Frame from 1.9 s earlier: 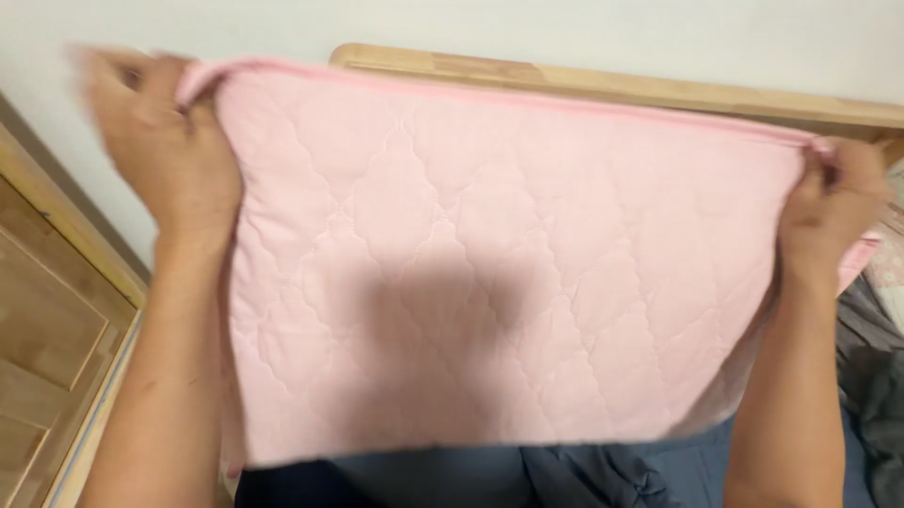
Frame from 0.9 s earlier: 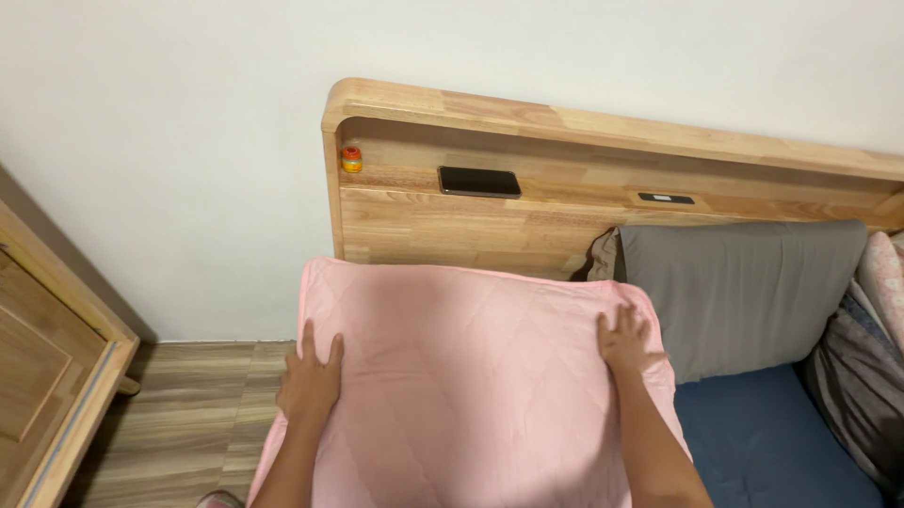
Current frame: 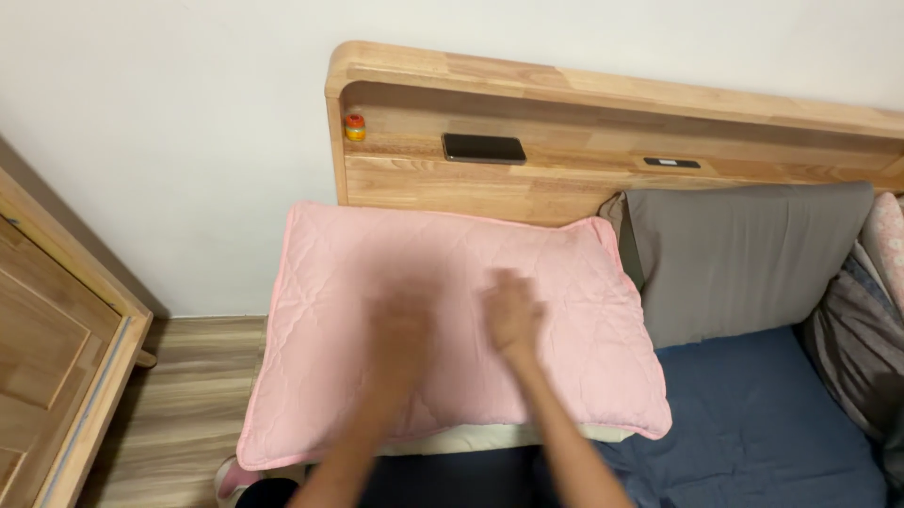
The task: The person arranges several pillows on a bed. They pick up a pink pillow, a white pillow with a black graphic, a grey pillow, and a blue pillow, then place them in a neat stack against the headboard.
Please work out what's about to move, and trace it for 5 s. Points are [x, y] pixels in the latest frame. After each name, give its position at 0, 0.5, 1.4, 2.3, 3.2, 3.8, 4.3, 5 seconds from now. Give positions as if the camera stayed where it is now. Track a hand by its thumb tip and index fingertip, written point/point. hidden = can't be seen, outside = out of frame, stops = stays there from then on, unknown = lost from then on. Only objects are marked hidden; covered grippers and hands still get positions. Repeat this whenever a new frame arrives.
left hand: [439, 332]/[436, 290] [316, 357]/[294, 327] [375, 441]/[396, 404] [348, 329]/[321, 298] [309, 314]/[299, 289] [449, 268]/[445, 247] [364, 252]/[343, 238] [284, 382]/[266, 384]
right hand: [489, 295]/[501, 273] [621, 387]/[640, 370] [584, 405]/[622, 371] [593, 327]/[619, 309] [600, 295]/[623, 290] [464, 259]/[475, 239] [565, 261]/[575, 260] [620, 339]/[639, 352]

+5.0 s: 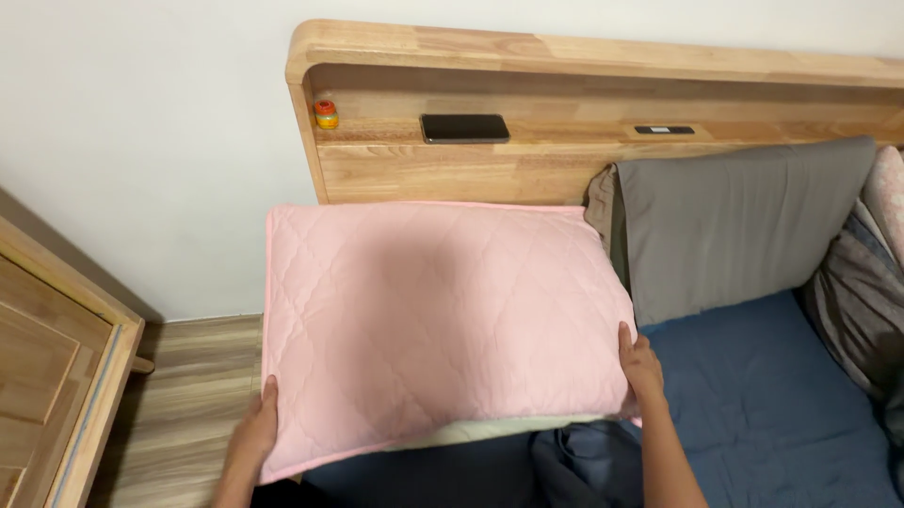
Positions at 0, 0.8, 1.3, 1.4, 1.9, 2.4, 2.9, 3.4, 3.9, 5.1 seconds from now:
left hand: [277, 381]/[260, 384] [380, 363]/[366, 326] [261, 379]/[257, 408] [252, 386]/[243, 398] [494, 348]/[494, 311] [321, 336]/[293, 310] [447, 306]/[444, 278] [419, 237]/[403, 217] [333, 265]/[304, 250] [335, 357]/[320, 321]
right hand: [619, 315]/[639, 327] [568, 328]/[593, 302] [627, 329]/[628, 341] [635, 333]/[622, 348] [509, 321]/[519, 288] [569, 291]/[594, 271] [447, 285]/[451, 255] [467, 236]/[481, 221] [569, 252]/[586, 242] [588, 335]/[612, 312]

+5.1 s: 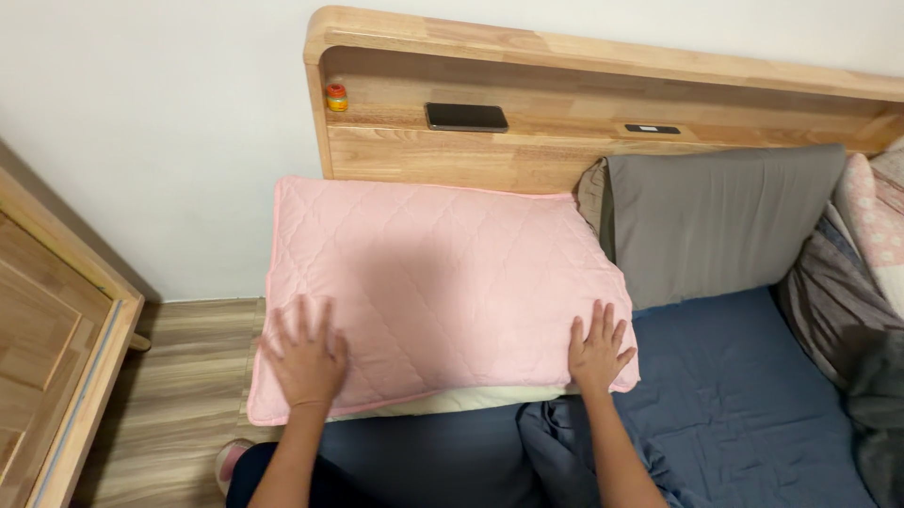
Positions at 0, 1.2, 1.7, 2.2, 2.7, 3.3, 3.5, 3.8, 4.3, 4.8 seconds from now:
left hand: [335, 330]/[322, 296] [419, 268]/[417, 240] [437, 234]/[423, 211] [386, 221]/[369, 205] [321, 275]/[295, 261] [443, 315]/[440, 282] [393, 325]/[391, 290] [356, 297]/[337, 268] [401, 279]/[392, 249] [335, 269]/[320, 240]
right hand: [576, 320]/[600, 299] [482, 253]/[496, 228] [454, 232]/[469, 213] [508, 223]/[522, 217] [565, 248]/[588, 244] [471, 307]/[490, 272] [521, 300]/[546, 273] [566, 279]/[599, 263] [483, 269]/[503, 239] [537, 245]/[565, 229]

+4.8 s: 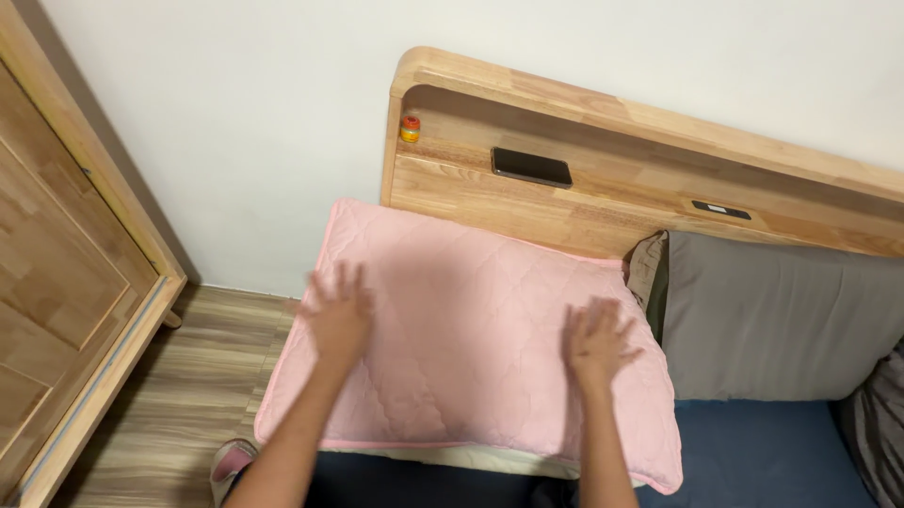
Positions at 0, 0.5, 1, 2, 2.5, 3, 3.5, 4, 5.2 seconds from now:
left hand: [369, 297]/[361, 266] [483, 287]/[484, 263] [427, 254]/[415, 233] [450, 367]/[453, 331] [418, 347]/[407, 310] [385, 401]/[395, 365] [454, 359]/[457, 327] [473, 338]/[478, 305] [386, 290]/[364, 263]
right hand: [576, 313]/[609, 300] [488, 282]/[498, 260] [566, 286]/[580, 282] [533, 364]/[562, 334] [572, 372]/[603, 349] [540, 409]/[569, 377] [511, 349]/[528, 320] [494, 326]/[516, 297] [588, 311]/[609, 301]

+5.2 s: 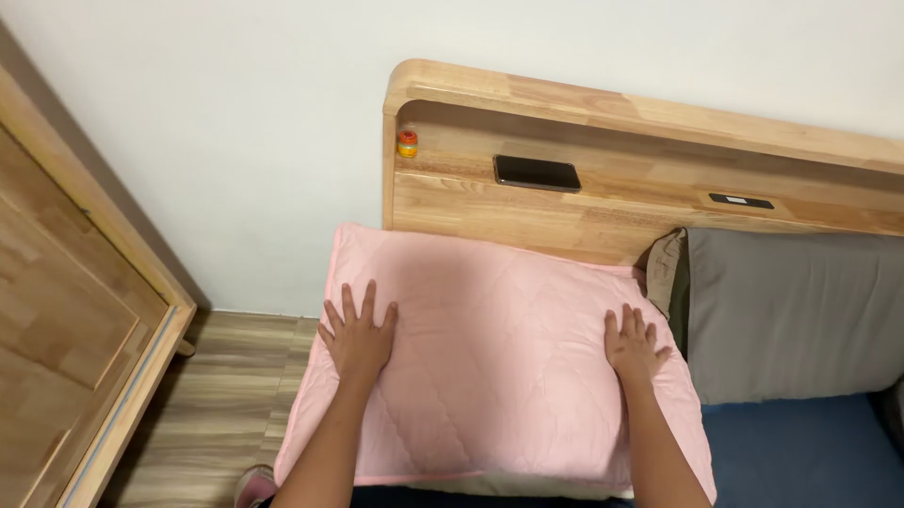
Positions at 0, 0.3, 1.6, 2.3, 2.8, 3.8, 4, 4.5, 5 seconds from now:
left hand: [395, 309]/[370, 282] [349, 350]/[328, 327] [492, 367]/[495, 330] [489, 317]/[488, 287] [492, 287]/[487, 266] [364, 325]/[343, 298] [384, 325]/[366, 293] [460, 367]/[459, 331] [368, 348]/[358, 315]
right hand: [607, 315]/[628, 302] [649, 382]/[678, 377] [507, 356]/[528, 322] [495, 310]/[505, 280] [501, 286]/[513, 265] [647, 356]/[672, 351] [607, 355]/[640, 338] [510, 365]/[537, 332] [612, 358]/[644, 343]

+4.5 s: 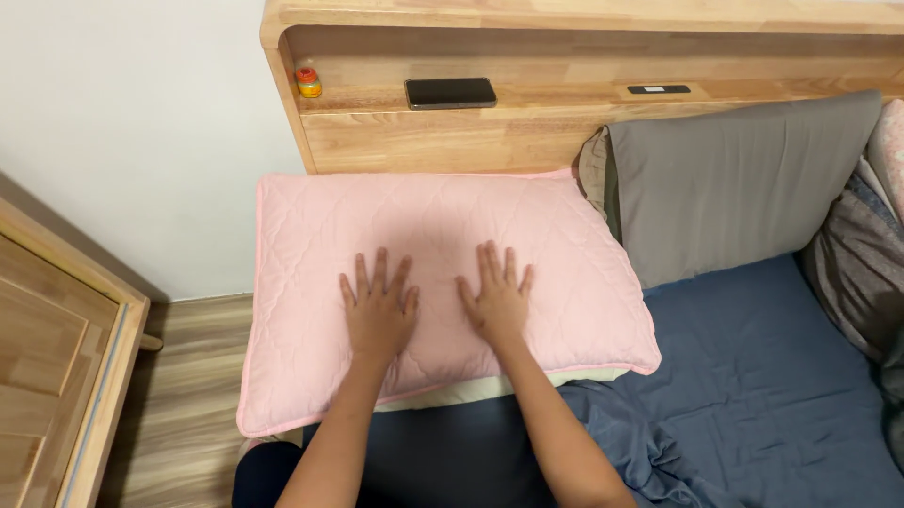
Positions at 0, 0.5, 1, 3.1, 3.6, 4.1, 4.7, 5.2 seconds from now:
left hand: [413, 293]/[406, 260] [322, 293]/[306, 265] [401, 317]/[395, 282] unknown
right hand: [462, 284]/[483, 248] [559, 260]/[588, 242] [514, 307]/[538, 278] unknown

